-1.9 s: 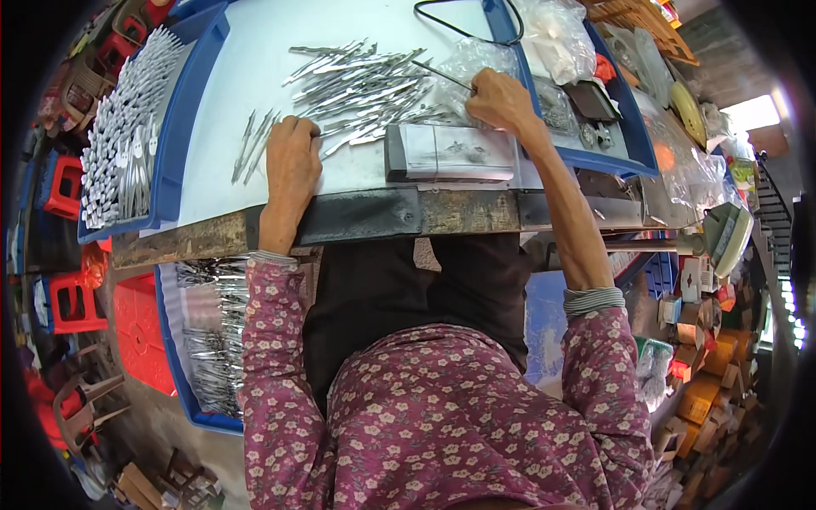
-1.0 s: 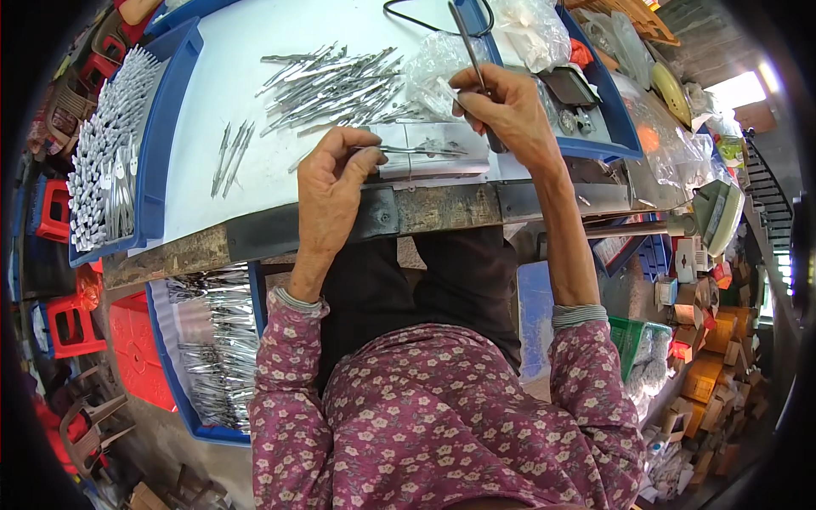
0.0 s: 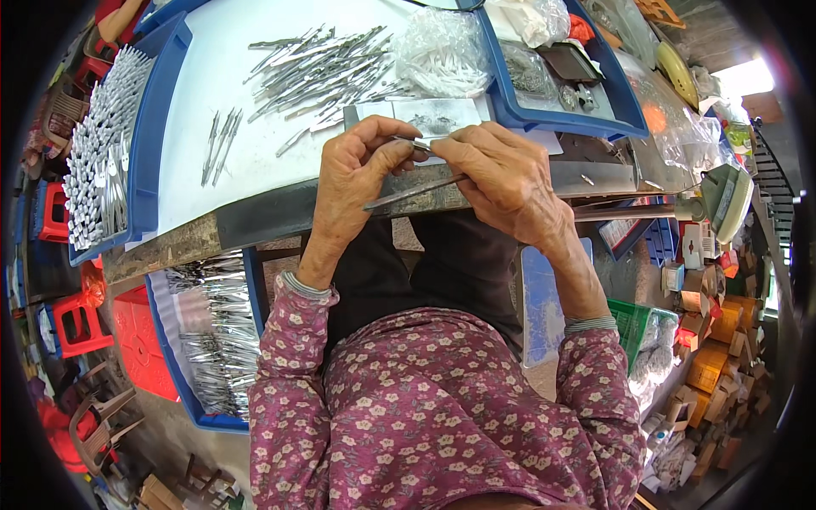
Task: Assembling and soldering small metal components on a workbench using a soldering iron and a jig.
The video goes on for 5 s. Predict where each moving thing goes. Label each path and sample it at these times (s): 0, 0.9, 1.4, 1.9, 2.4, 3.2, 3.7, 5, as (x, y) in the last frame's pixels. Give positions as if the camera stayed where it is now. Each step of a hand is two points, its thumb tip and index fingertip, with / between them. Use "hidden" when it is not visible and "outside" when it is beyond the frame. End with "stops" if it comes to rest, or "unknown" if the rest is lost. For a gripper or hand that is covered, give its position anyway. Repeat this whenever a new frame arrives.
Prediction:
long metal file with dark handle: (454, 180) (477, 58) (479, 77) (532, 72) (535, 65) (424, 52) (421, 55) (464, 34)
slim silver metal component: (422, 147) (414, 129) (408, 130) (416, 130) (426, 128) (258, 138) (242, 139) hidden
left hand: (406, 142)/(415, 134) (384, 135)/(383, 128) (387, 139)/(385, 135) (385, 138)/(383, 134) (397, 133)/(397, 124) (251, 150)/(248, 146) (236, 154)/(233, 153) (267, 115)/(265, 110)
right hand: (458, 170)/(446, 150) (426, 80)/(417, 69) (420, 91)/(438, 73) (466, 72)/(480, 71) (485, 68)/(497, 69) (431, 66)/(438, 65) (429, 66)/(442, 64) (446, 53)/(448, 54)

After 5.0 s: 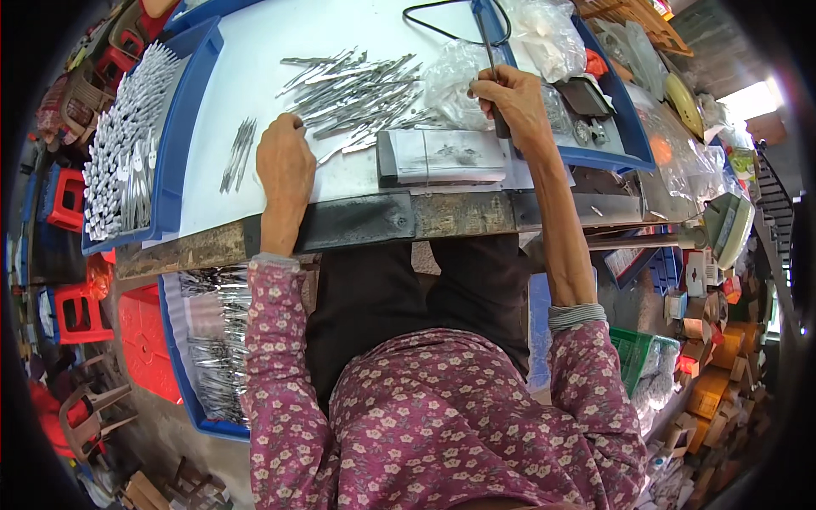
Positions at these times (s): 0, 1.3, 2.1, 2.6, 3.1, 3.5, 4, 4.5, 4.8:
long metal file with dark handle: (492, 69) (469, 188) (463, 186) (459, 144) (473, 97) (503, 103) (517, 106) (520, 119) (549, 135)
slim silver metal component: (319, 121) (436, 174) (428, 171) (431, 163) (425, 164) (431, 162) stops
left hand: (300, 130)/(299, 125) (413, 165)/(418, 162) (409, 164)/(412, 158) (406, 167)/(405, 162) stops
right hand: (476, 86)/(476, 87) (463, 193)/(459, 178) (467, 187)/(453, 173) (462, 156)/(457, 144) (435, 130)/(433, 113) (449, 121)/(461, 104) (464, 119)/(477, 109) (477, 127)/(489, 126) (485, 127)/(501, 120)

